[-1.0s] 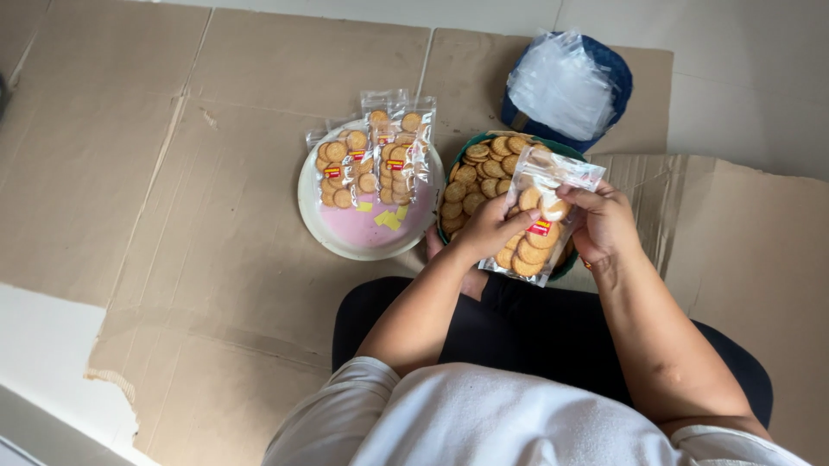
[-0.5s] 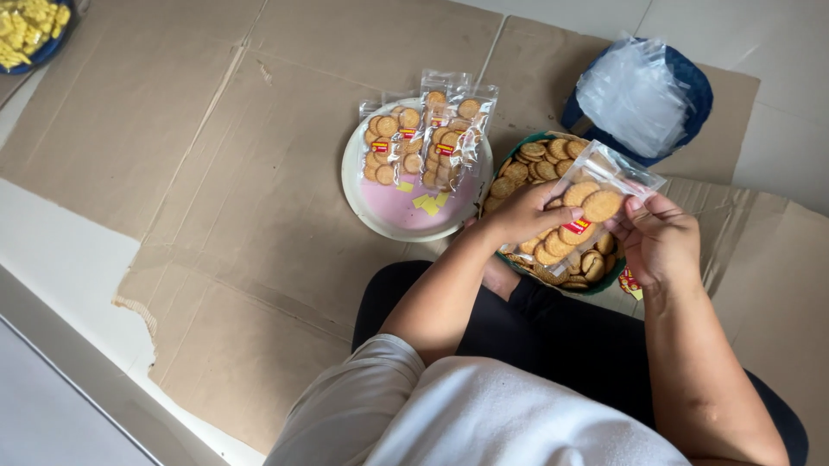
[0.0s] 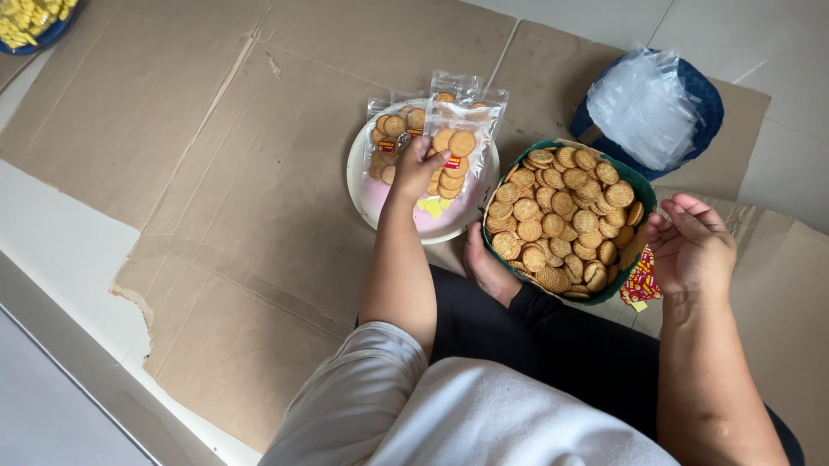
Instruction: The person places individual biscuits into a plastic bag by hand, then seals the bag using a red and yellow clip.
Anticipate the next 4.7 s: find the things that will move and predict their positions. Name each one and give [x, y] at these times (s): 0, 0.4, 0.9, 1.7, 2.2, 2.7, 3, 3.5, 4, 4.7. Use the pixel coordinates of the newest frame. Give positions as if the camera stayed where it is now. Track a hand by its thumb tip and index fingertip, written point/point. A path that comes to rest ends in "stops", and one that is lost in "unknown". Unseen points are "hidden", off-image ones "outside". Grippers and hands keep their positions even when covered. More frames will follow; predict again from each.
clear bag of biscuits with red and yellow label: [453, 154] [447, 173] [451, 171] [462, 176] [459, 181] [470, 173] stops
empty clear plastic zip bag: hidden hidden hidden hidden hidden [619, 164] [563, 193] [570, 243] [570, 257] [581, 264]
left hand: [445, 156]/[439, 145] [442, 171]/[431, 163] [448, 169]/[431, 161] [435, 175]/[426, 153] [433, 170]/[426, 155] [566, 156]/[546, 139] [537, 164]/[558, 166] [532, 174]/[587, 196] [579, 205]/[612, 205] [589, 272]/[627, 239]
right hand: [682, 206]/[682, 199] [683, 209]/[680, 202] [690, 211]/[691, 204] [643, 128]/[692, 92] [674, 139]/[676, 126] [654, 183]/[649, 182] [577, 255]/[561, 234] [647, 264]/[612, 203] [599, 223]/[614, 200] [633, 280]/[646, 278]

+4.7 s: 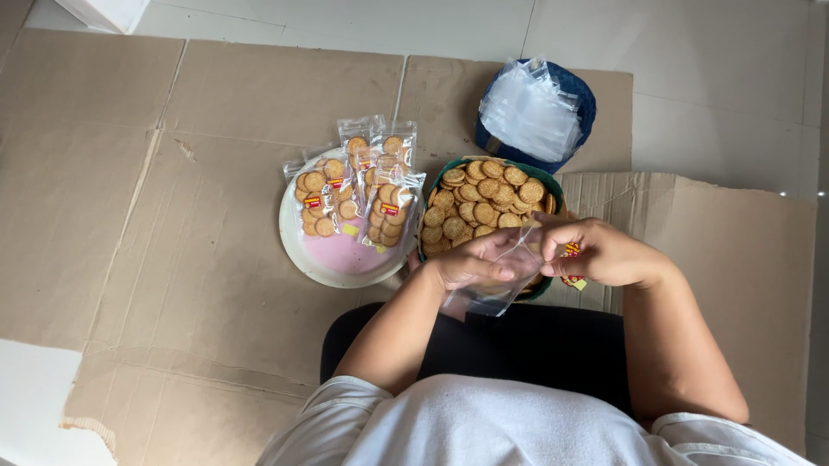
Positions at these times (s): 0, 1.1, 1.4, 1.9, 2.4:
empty clear plastic zip bag: [499, 269] [457, 200] [474, 212] [480, 226] [516, 256]
round golden biscuit: hidden hidden hidden [552, 181] [533, 214]
left hand: [510, 274]/[535, 234] [428, 183]/[468, 178] [450, 189]/[486, 192] [462, 198]/[490, 196] [495, 222]/[528, 229]
right hand: [542, 273]/[553, 268] [516, 219]/[508, 212] [521, 237]/[519, 226] [565, 186]/[569, 169] [555, 218]/[549, 201]

